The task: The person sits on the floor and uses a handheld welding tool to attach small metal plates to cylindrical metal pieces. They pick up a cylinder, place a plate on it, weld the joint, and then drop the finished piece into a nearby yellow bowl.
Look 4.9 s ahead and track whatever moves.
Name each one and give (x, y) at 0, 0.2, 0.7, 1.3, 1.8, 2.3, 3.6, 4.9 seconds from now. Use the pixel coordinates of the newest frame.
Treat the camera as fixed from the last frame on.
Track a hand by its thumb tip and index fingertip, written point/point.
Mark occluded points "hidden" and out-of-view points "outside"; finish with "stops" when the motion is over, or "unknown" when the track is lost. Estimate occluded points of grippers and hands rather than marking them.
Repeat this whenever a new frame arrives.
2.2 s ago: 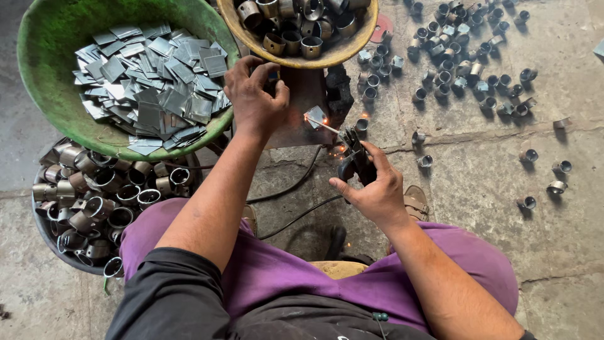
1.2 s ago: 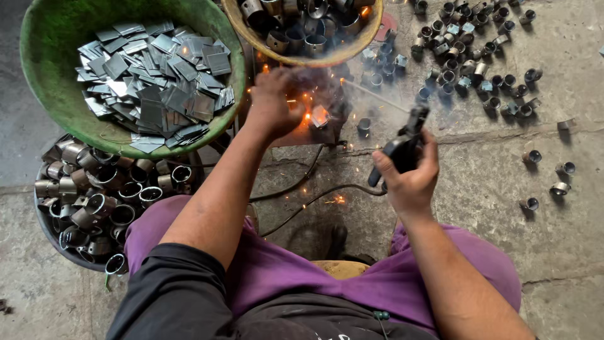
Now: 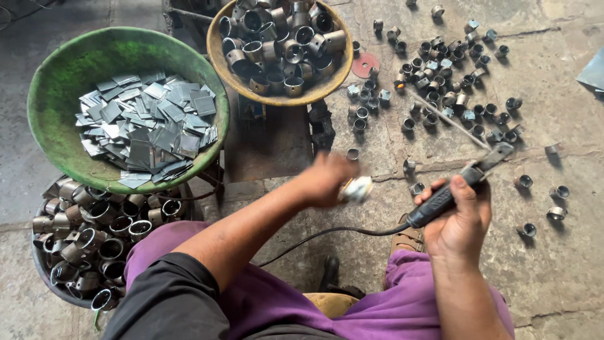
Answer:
welding electrode holder: (455, 189) (469, 187) (446, 183) (422, 174) (414, 173) (411, 174) (399, 175) (392, 176)
metal cylinder with attached plate: (356, 189) (433, 129) stops
metal cylinder: hidden hidden (239, 57) (273, 106) (256, 88) (289, 120) (303, 154) (303, 154)
left hand: (345, 196)/(365, 170) (324, 87)/(317, 71) (268, 73)/(265, 61) (269, 118)/(261, 95) (259, 106)/(259, 87) (278, 138)/(279, 115) (225, 149)/(231, 128) (197, 154)/(201, 137)
right hand: (456, 181)/(465, 170) (473, 177)/(478, 169) (446, 171)/(451, 167) (419, 162)/(429, 160) (406, 162)/(419, 158) (403, 164)/(415, 159) (388, 168)/(403, 158) (378, 170)/(395, 161)

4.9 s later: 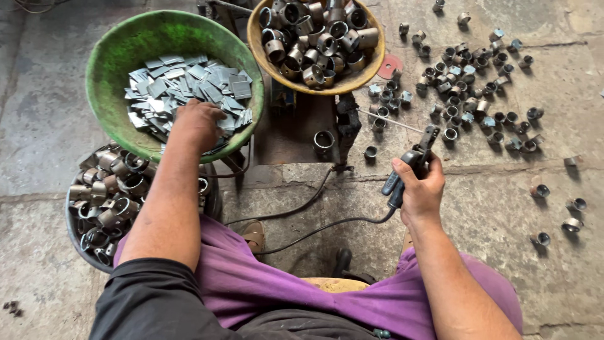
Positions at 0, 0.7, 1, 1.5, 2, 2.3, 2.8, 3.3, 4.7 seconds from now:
welding electrode holder: (409, 168) (409, 170) (408, 171) (398, 172) (385, 174) (376, 177) (373, 179) (372, 178) (355, 171)
left hand: (222, 135)/(227, 120) (325, 148)/(320, 131) (323, 152)/(315, 135) (322, 152)/(317, 132) (322, 150)/(318, 140) (321, 152)/(317, 142) (318, 155)/(317, 137) (316, 155)/(315, 136) (275, 94)/(265, 73)
right hand: (396, 161)/(413, 154) (393, 166)/(411, 157) (392, 166)/(410, 159) (382, 172)/(399, 162) (363, 187)/(386, 166) (354, 193)/(376, 170) (351, 193)/(374, 168) (353, 195)/(373, 173) (334, 188)/(358, 157)

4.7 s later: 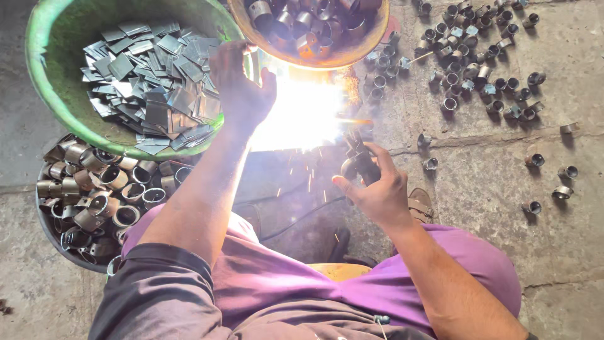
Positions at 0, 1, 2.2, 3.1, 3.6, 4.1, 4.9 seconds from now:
welding electrode holder: (359, 161) (456, 161) (485, 162) (465, 164) (459, 157) (456, 160) (437, 158)
metal cylinder: hidden hidden (313, 29) (332, 131) (327, 131) (327, 131) (320, 131)
small square metal plate: hidden hidden hidden hidden hidden (210, 104) (326, 125)
left hand: (265, 71)/(253, 46) (318, 136)/(336, 97) (307, 59)/(311, 52) (323, 120)/(317, 106) (193, 117)/(211, 105) (205, 121)/(210, 95) (322, 139)/(315, 117)
right hand: (336, 179)/(362, 145) (491, 140)/(458, 141) (516, 148)/(488, 146) (489, 146)/(465, 148) (473, 142)/(458, 144) (467, 145)/(455, 147) (428, 155)/(434, 152)

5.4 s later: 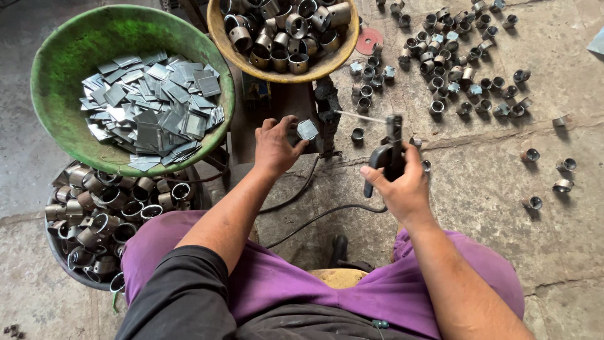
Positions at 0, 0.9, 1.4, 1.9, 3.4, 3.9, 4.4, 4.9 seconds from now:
welding electrode holder: (386, 158) (357, 168) (355, 166) (364, 162) (346, 163) (393, 156) (447, 165) (475, 172)
metal cylinder: (303, 135) (302, 136) (303, 136) (304, 135) hidden (309, 136) (327, 158) hidden
small square metal plate: (307, 129) (306, 129) (305, 130) (306, 130) hidden (311, 131) (330, 156) hidden
left hand: (306, 144)/(296, 121) (306, 146)/(300, 135) (305, 148)/(300, 135) (302, 146)/(297, 134) (266, 106)/(261, 88) (304, 151)/(316, 107) (324, 171)/(338, 144) (345, 62)/(333, 40)
right hand: (364, 170)/(388, 153) (339, 192)/(361, 157) (337, 190)/(358, 156) (341, 181)/(365, 154) (323, 185)/(349, 148) (372, 163)/(397, 141) (437, 165)/(454, 149) (480, 163)/(482, 152)

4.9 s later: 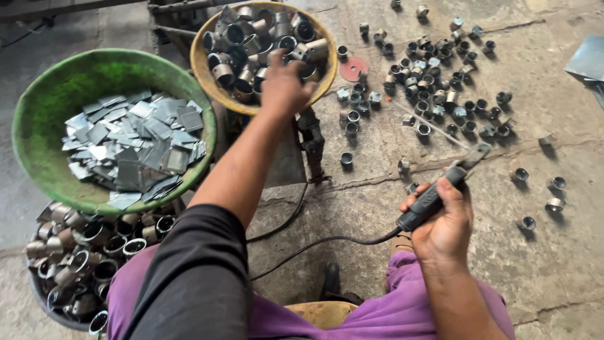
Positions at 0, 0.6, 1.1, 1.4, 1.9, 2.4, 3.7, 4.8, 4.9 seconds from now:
welding electrode holder: (439, 192) (428, 190) (409, 188) (404, 185) (398, 185) (390, 185) (381, 194) (334, 206) (334, 207)
metal cylinder: hidden (284, 75) (283, 167) (284, 168) (280, 176) stops
left hand: (314, 87)/(302, 67) (293, 84)/(280, 78) (286, 186)/(280, 161) (292, 180)/(285, 157) (238, 166)/(230, 143) (158, 180)/(184, 161) (287, 177)/(279, 168) stops
right hand: (442, 183)/(446, 171) (430, 183)/(431, 175) (403, 178)/(411, 172) (396, 177)/(406, 169) (387, 179)/(399, 169) (380, 177)/(390, 168) (367, 191)/(379, 181) (316, 229)/(338, 193) (315, 229)/(338, 192)

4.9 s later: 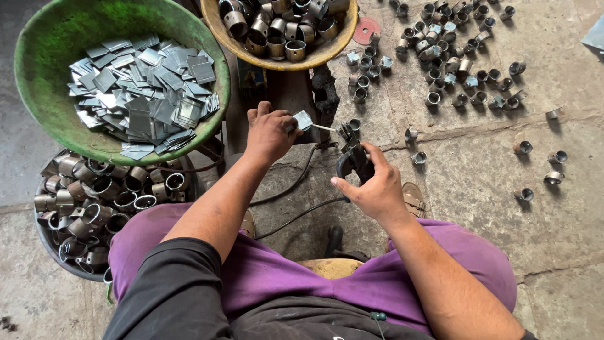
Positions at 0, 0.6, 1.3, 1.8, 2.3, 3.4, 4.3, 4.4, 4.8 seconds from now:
welding electrode holder: (354, 161) (351, 160) (350, 159) (350, 159) (349, 157) (337, 157) (377, 149) (386, 151) (410, 153)
left hand: (301, 134)/(294, 126) (300, 137)/(292, 127) (299, 136)/(293, 126) (295, 136)/(293, 127) (284, 142)/(282, 126) (265, 90)/(264, 70) (292, 129)/(296, 92) (294, 140)/(306, 102) (302, 137)/(306, 98)
right hand: (334, 181)/(359, 147) (332, 181)/(355, 147) (332, 180)/(355, 148) (331, 181)/(353, 149) (331, 180)/(350, 149) (317, 183)/(339, 146) (358, 156)/(384, 134) (372, 151)/(394, 133) (399, 151)/(420, 133)

